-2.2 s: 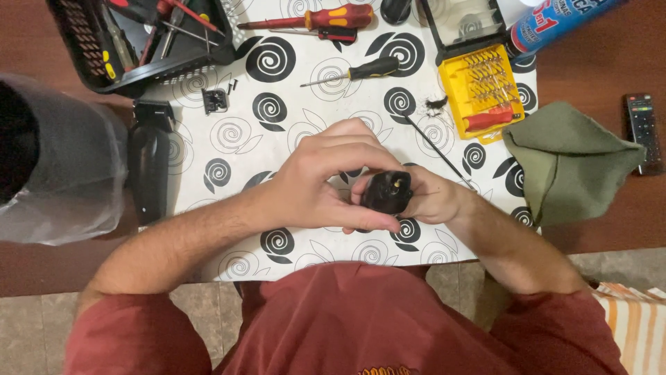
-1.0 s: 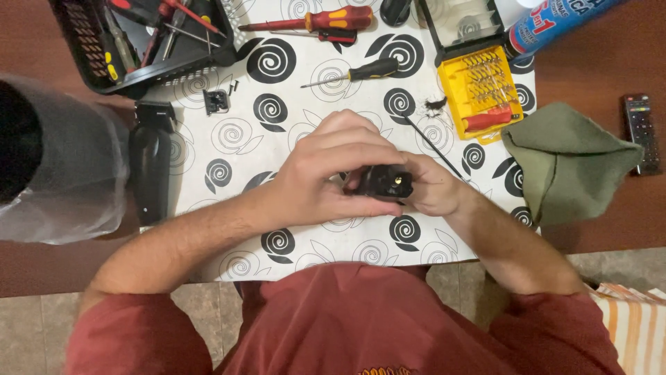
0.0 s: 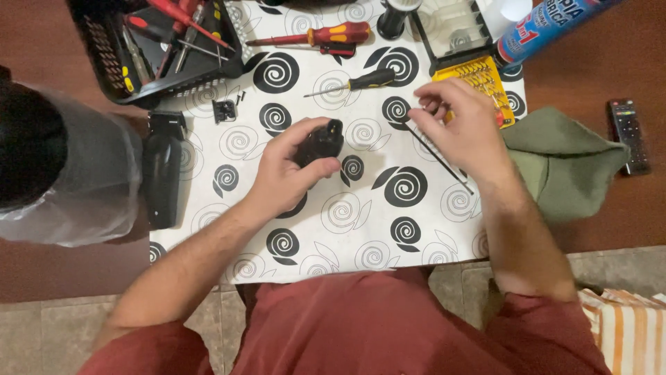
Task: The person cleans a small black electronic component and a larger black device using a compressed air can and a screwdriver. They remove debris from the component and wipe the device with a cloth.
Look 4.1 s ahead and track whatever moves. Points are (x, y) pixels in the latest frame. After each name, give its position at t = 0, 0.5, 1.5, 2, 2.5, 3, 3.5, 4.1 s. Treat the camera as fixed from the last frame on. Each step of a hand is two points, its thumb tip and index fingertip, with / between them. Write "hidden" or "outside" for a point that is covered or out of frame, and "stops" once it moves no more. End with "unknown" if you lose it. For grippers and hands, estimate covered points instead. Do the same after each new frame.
black hair trimmer body: (319, 145) (317, 138) (327, 131) stops
black-handled brush with white bristles: (394, 17) outside (523, 47) (485, 87) (467, 80) (460, 90) (468, 96) (474, 98)
left hand: (337, 161)/(331, 123) (334, 155)/(316, 122) (343, 147)/(333, 111) (341, 146)/(331, 113) (339, 141)/(328, 106) stops
right hand: (413, 111)/(417, 94) (402, 24)/outside (542, 63)/(529, 39) (470, 99)/(483, 72) (438, 91)/(467, 73) (420, 96)/(448, 80) (416, 103)/(443, 84) (416, 108)/(442, 92)

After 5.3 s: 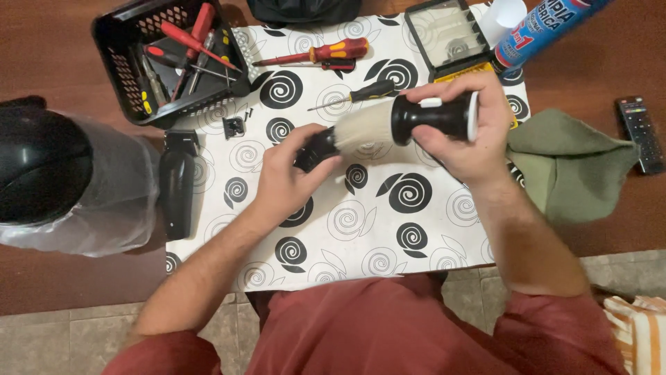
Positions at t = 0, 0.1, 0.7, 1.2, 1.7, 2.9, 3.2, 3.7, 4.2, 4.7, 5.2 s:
black hair trimmer body: (316, 149) (317, 150) (322, 148) (323, 148) (326, 153) (323, 149) (323, 150) (324, 155) (320, 148) (329, 154) (332, 155)
black-handled brush with white bristles: (404, 120) (403, 126) (402, 141) (404, 142) (403, 139) (402, 140) (400, 138) (440, 106) (454, 106) (417, 143) (416, 143)
left hand: (338, 160)/(324, 134) (339, 161)/(325, 134) (337, 160)/(326, 131) (339, 158)/(328, 129) (339, 160)/(330, 131) (338, 161)/(329, 133) (339, 162)/(330, 134) (340, 162)/(329, 139) (335, 156)/(323, 132) (346, 166)/(336, 135) (347, 168)/(339, 138)
right hand: (414, 126)/(448, 99) (411, 149)/(444, 87) (369, 152)/(387, 125) (374, 150)/(385, 130) (372, 150)/(387, 125) (373, 137)/(388, 123) (371, 140)/(386, 123) (409, 114)/(436, 82) (410, 123)/(448, 79) (372, 143)/(402, 116) (383, 138)/(400, 119)

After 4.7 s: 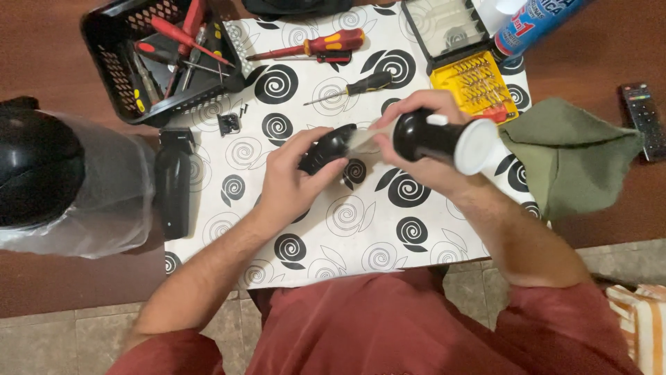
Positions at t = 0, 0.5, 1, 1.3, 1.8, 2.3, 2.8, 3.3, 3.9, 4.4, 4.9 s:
black-handled brush with white bristles: (414, 135) (414, 136) (405, 136) (409, 132) (404, 139) (433, 113) (434, 117) (424, 134) (433, 108) (441, 88) (453, 93)
left hand: (343, 161)/(332, 129) (344, 163)/(335, 133) (344, 162)/(336, 131) (344, 161)/(336, 131) (345, 165)/(338, 134) (344, 167)/(334, 134) (338, 167)/(327, 131) (342, 163)/(330, 129) (346, 167)/(339, 133) (338, 174)/(337, 136) (339, 164)/(336, 129)
right hand: (369, 137)/(399, 109) (380, 132)/(396, 112) (373, 127)/(389, 113) (382, 118)/(395, 107) (374, 132)/(390, 115) (399, 104)/(430, 85) (395, 112)/(430, 88) (374, 136)/(409, 107) (397, 108)/(429, 78) (406, 93)/(438, 59) (408, 97)/(446, 64)

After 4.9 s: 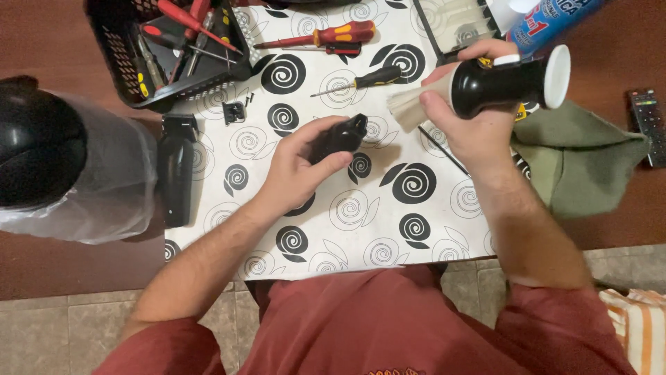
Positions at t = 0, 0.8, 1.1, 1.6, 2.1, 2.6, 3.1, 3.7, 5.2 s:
black hair trimmer body: (337, 141) (339, 143) (337, 146) (345, 147) (341, 152) (338, 142) (335, 145) (337, 142) (324, 137)
black-handled brush with white bristles: (470, 89) (428, 117) (425, 117) (426, 105) (456, 67) (461, 58) (462, 40) (432, 35) (406, 21)
left hand: (349, 157)/(347, 122) (354, 154)/(349, 121) (353, 155)/(348, 123) (359, 162)/(356, 129) (352, 171)/(350, 131) (348, 160)/(346, 121) (356, 175)/(335, 123) (344, 160)/(339, 119) (329, 156)/(326, 114)
right hand: (424, 92)/(466, 58) (388, 115)/(415, 86) (387, 117)/(415, 88) (396, 104)/(413, 79) (434, 85)/(458, 46) (433, 74)/(471, 45) (443, 67)/(478, 20) (432, 57)/(455, 17) (393, 103)/(387, 75)

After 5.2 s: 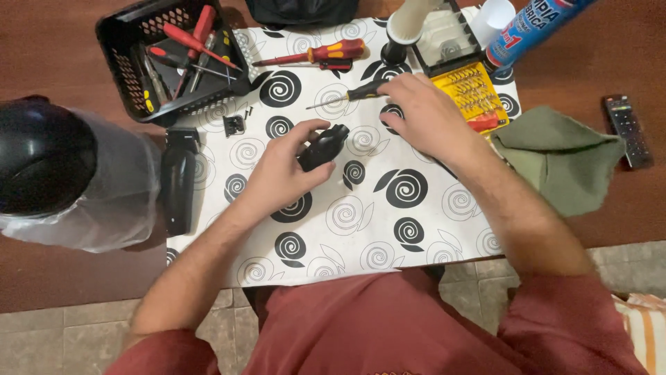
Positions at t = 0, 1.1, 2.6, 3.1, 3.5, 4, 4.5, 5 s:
black hair trimmer body: (323, 148) (321, 166) (299, 166) (339, 158) (346, 169) (347, 168) stops
small black and yellow screwdriver: (351, 95) (314, 77) stops
thin black rod tool: hidden (432, 157) (294, 99) (312, 98) stops
left hand: (328, 166)/(325, 127) (321, 183)/(325, 149) (296, 182)/(302, 153) (341, 179)/(341, 139) (350, 189)/(348, 147) (342, 181)/(348, 145) stops
right hand: (386, 116)/(380, 91) (432, 159)/(437, 152) (309, 101)/(304, 95) (351, 188)/(342, 151) (349, 181)/(347, 160) (347, 188)/(353, 171) (344, 195)/(351, 167) (345, 196)/(349, 169)

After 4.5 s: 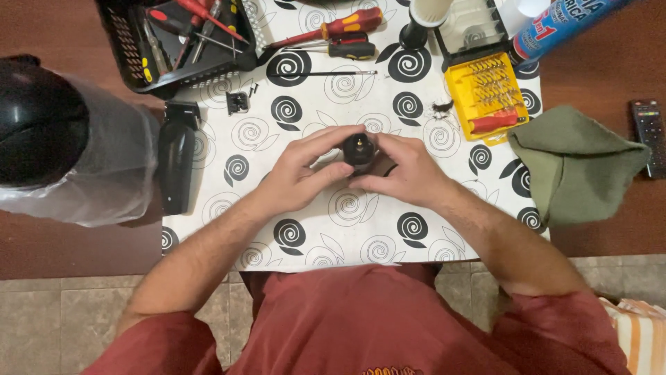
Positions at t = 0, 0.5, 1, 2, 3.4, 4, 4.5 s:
left hand: (349, 165)/(361, 128) (350, 170)/(363, 133) (350, 171)/(363, 133) (347, 163)/(361, 130) (356, 165)/(359, 133) (357, 166)/(361, 134) (343, 140)/(347, 144)

